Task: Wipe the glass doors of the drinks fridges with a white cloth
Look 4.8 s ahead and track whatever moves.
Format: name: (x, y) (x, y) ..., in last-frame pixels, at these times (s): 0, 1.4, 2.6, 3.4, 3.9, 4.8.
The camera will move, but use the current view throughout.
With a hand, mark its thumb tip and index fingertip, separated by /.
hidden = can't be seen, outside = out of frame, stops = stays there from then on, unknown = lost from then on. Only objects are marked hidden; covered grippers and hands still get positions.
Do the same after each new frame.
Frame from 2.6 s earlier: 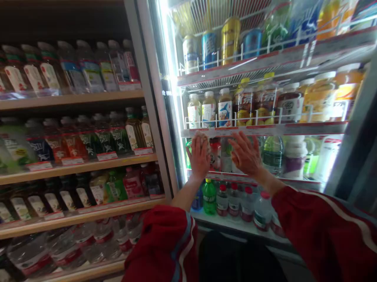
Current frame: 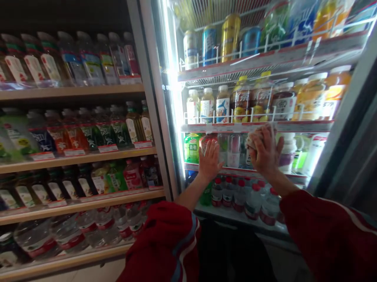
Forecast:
white cloth: (260, 140) (276, 149) (324, 159) (304, 177) (284, 174) (224, 167)
left hand: (223, 161)/(219, 144) (240, 162)/(242, 144) (246, 170)/(249, 153) (253, 188)/(256, 173) (242, 187)/(244, 172) (208, 180)/(206, 167)
right hand: (248, 147)/(249, 135) (264, 157)/(266, 143) (302, 162)/(316, 149) (287, 182)/(296, 170) (274, 181)/(274, 169) (222, 176)/(215, 167)

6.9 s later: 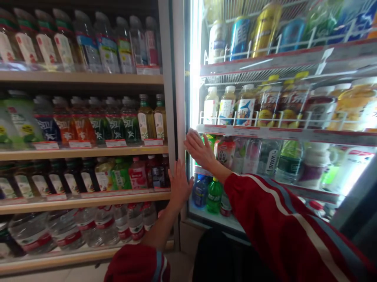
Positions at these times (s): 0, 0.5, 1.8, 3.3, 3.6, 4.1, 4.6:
white cloth: (193, 139) (208, 133) (229, 146) (200, 149) (195, 148) (201, 142) (202, 137)
left hand: (190, 176)/(184, 162) (199, 168)/(192, 154) (231, 149)/(225, 136) (213, 157)/(208, 144) (206, 151)/(200, 140) (213, 147)/(209, 134) (215, 143)/(209, 131)
right hand: (189, 150)/(183, 142) (203, 144)/(198, 135) (252, 154)/(251, 137) (260, 149)/(254, 140) stops

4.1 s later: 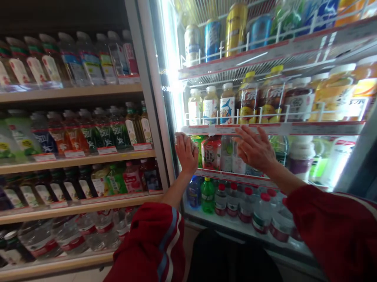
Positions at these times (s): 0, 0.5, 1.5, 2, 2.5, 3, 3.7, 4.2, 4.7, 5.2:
white cloth: (183, 144) (184, 140) (192, 134) (195, 131) (208, 135) (209, 139) (216, 137) (216, 135) (267, 127) (320, 126)
left hand: (196, 148)/(190, 136) (197, 144)/(190, 133) (204, 141)/(201, 130) (208, 139)/(204, 127) (220, 144)/(217, 129) (220, 147)/(216, 133) (227, 143)/(221, 126) (216, 150)/(207, 129) (229, 143)/(225, 125) (236, 139)/(234, 122)
right hand: (238, 147)/(232, 139) (238, 147)/(232, 139) (235, 145)/(231, 129) (236, 145)/(231, 130) (237, 145)/(234, 127) (237, 146)/(236, 129) (238, 146)/(235, 131) (210, 147)/(208, 133) (255, 141)/(255, 126) (297, 136)/(306, 119)

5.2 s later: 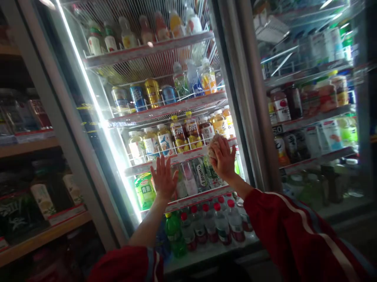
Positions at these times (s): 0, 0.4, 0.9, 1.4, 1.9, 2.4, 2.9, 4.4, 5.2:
white cloth: (217, 148) (198, 157) (217, 147) (227, 150) (222, 134) (228, 131) (211, 133) (186, 134) (174, 145)
left hand: (177, 170)/(170, 157) (177, 170)/(170, 158) (176, 170)/(169, 158) (176, 170)/(170, 157) (176, 170)/(170, 158) (175, 171)/(170, 159) (164, 162)/(154, 149) (163, 163)/(154, 151) (181, 150)/(177, 138)
right hand: (210, 157)/(210, 145) (194, 167)/(189, 157) (211, 156)/(210, 143) (221, 159)/(221, 145) (216, 141)/(216, 128) (222, 136)/(225, 122) (207, 140)/(205, 127) (181, 143)/(178, 130) (186, 154)/(184, 137)

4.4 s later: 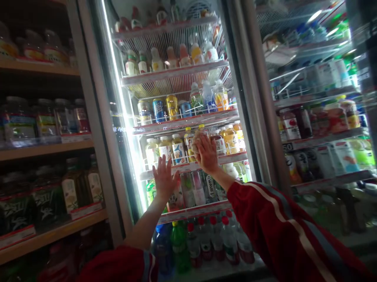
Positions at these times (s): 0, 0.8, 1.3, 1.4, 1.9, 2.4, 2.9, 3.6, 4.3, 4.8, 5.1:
white cloth: (201, 144) (190, 153) (186, 160) (181, 162) (164, 161) (156, 160) (146, 159) (178, 152) (202, 141) (212, 145) (244, 138)
left hand: (178, 170)/(171, 158) (195, 159)/(193, 147) (191, 168)/(190, 156) (187, 168)/(185, 156) (173, 166)/(166, 154) (165, 163)/(157, 152) (157, 160)/(146, 150) (185, 160)/(181, 147) (184, 168)/(175, 150) stops
right hand: (196, 152)/(194, 140) (200, 163)/(200, 147) (198, 163)/(196, 150) (198, 162)/(196, 150) (198, 163)/(196, 150) (198, 162)/(196, 151) (198, 162)/(196, 151) (198, 162)/(195, 150) (198, 150)/(195, 140) (210, 153)/(205, 144) (239, 140)/(241, 129)

